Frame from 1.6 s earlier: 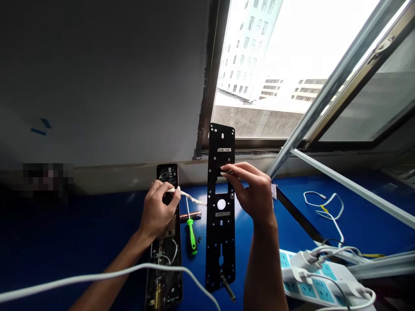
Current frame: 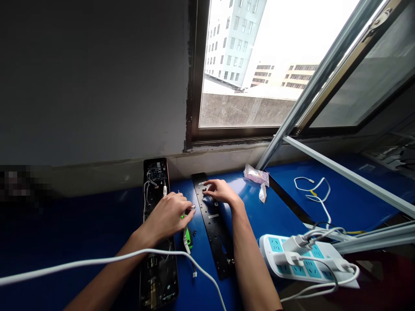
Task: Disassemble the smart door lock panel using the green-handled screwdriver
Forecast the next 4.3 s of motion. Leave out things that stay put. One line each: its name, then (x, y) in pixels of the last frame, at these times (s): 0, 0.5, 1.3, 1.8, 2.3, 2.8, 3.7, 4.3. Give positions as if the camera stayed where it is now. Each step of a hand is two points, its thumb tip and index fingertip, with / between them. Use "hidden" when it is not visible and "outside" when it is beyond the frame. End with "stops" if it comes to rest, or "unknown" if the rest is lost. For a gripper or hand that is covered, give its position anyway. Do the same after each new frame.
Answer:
white wrapped connector cable: (185, 238) (168, 228) (164, 227) (181, 206) (179, 198) (177, 200) (178, 198) (195, 195)
left hand: (195, 208)/(190, 218) (173, 190)/(168, 202) (144, 178)/(156, 187) (151, 181)/(150, 169) (152, 180)/(151, 169) (152, 179)/(153, 169) (151, 179)/(149, 164) (176, 178)/(183, 176)
right hand: (203, 192)/(203, 187) (179, 173)/(177, 171) (160, 181)/(155, 181) (162, 174)/(160, 180) (165, 176)/(160, 179) (167, 178)/(161, 180) (165, 172)/(160, 175) (192, 175)/(189, 181)

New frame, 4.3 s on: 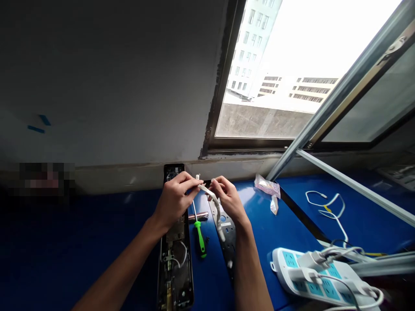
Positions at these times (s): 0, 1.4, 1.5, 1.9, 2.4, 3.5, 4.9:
white wrapped connector cable: (216, 202) (223, 225) (224, 224) (225, 224) (230, 224) (221, 208) (221, 208)
small square metal cover plate: (176, 231) (176, 231) (176, 231) (176, 231) (176, 231) (176, 231) (216, 222)
left hand: (199, 184)/(205, 182) (210, 211)/(214, 208) (210, 210)/(214, 207) (211, 209)/(215, 207) (217, 210)/(217, 208) (166, 213)/(172, 206) (217, 219)/(214, 216)
right hand: (212, 182)/(208, 188) (220, 204)/(213, 200) (219, 206)/(213, 200) (217, 205)/(216, 201) (225, 203)/(221, 196) (186, 199)/(188, 195) (241, 195)/(235, 195)

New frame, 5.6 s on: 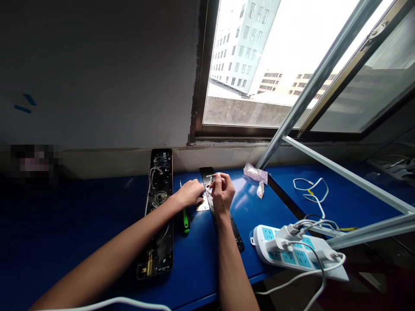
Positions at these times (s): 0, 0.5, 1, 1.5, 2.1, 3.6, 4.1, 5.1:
left hand: (202, 200)/(199, 199) (203, 200)/(203, 196) (163, 204)/(167, 197) (158, 202)/(163, 201) (165, 201)/(165, 201) (200, 203)/(205, 202) (201, 202)/(205, 203) (181, 192)/(184, 188)
right hand: (218, 174)/(214, 177) (216, 175)/(212, 178) (197, 182)/(195, 186) (185, 191)/(184, 194) (175, 198)/(175, 201) (228, 176)/(216, 183) (226, 176)/(215, 183) (208, 179)/(202, 186)

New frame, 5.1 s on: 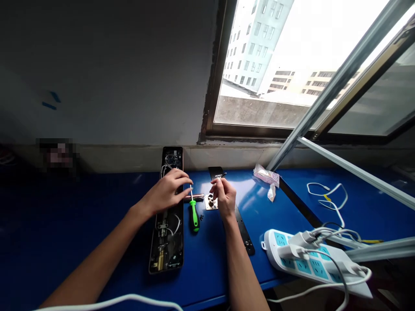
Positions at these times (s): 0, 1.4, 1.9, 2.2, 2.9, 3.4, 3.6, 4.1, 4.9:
green-handled screwdriver: (193, 208) (195, 174) (178, 170) (161, 180) (160, 183) (154, 187) (152, 186) (154, 193) (158, 190)
left hand: (192, 189)/(195, 186) (158, 193)/(163, 184) (155, 191)/(161, 186) (156, 192)/(162, 186) (155, 209)/(163, 206) (156, 212)/(161, 206) (157, 213)/(159, 200) (159, 215)/(163, 190) (156, 215)/(158, 193)
right hand: (218, 178)/(212, 185) (193, 177)/(196, 170) (175, 162)/(177, 151) (151, 173)/(147, 164) (151, 179)/(151, 171) (141, 185)/(146, 176) (134, 194)/(144, 188) (141, 187)/(147, 189) (147, 184)/(141, 180)

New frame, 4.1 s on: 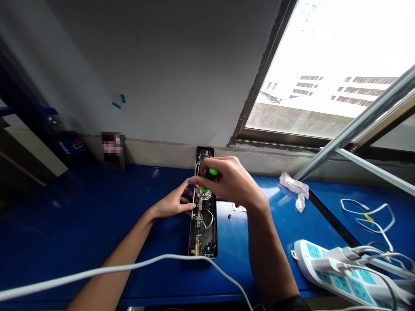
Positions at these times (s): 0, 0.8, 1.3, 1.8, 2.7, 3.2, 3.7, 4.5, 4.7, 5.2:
green-handled screwdriver: (206, 185) (209, 183) (204, 182) (206, 178) (217, 177) (255, 189) (262, 192) (207, 183) (201, 185) (198, 186)
left hand: (196, 206)/(198, 184) (195, 206)/(194, 187) (192, 205)/(196, 188) (188, 198)/(193, 194) (199, 199)/(200, 198) (228, 199)/(226, 204) (231, 205)/(230, 208) (187, 199)/(196, 197) (184, 200)/(195, 199) (183, 200)/(194, 199)
right hand: (200, 178)/(204, 180) (203, 176)/(197, 172) (205, 184)/(192, 167) (202, 180)/(196, 172) (224, 175)/(212, 163) (256, 185)/(249, 178) (261, 187)/(256, 180) (208, 181)/(202, 172) (201, 183)/(196, 174) (193, 187)/(184, 180)

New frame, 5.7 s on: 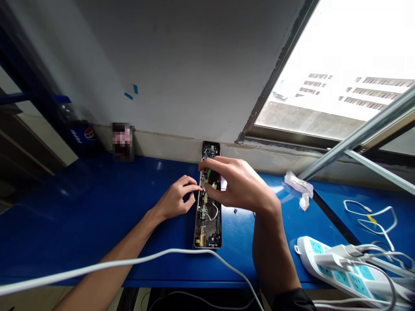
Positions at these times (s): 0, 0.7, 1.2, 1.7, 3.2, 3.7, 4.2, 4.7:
green-handled screwdriver: (210, 179) (216, 180) (214, 182) (212, 181) (235, 175) (273, 187) (281, 186) (272, 184)
left hand: (193, 193)/(202, 192) (194, 193)/(202, 191) (194, 194)/(203, 191) (194, 194)/(203, 190) (206, 198)/(209, 196) (235, 194)/(235, 201) (233, 196)/(235, 203) (233, 189)/(239, 187)
right hand: (207, 183)/(199, 171) (208, 180)/(204, 170) (212, 174)/(206, 173) (212, 182)/(202, 166) (240, 169)/(232, 163) (272, 179)/(266, 171) (282, 181)/(275, 171) (271, 179)/(268, 174)

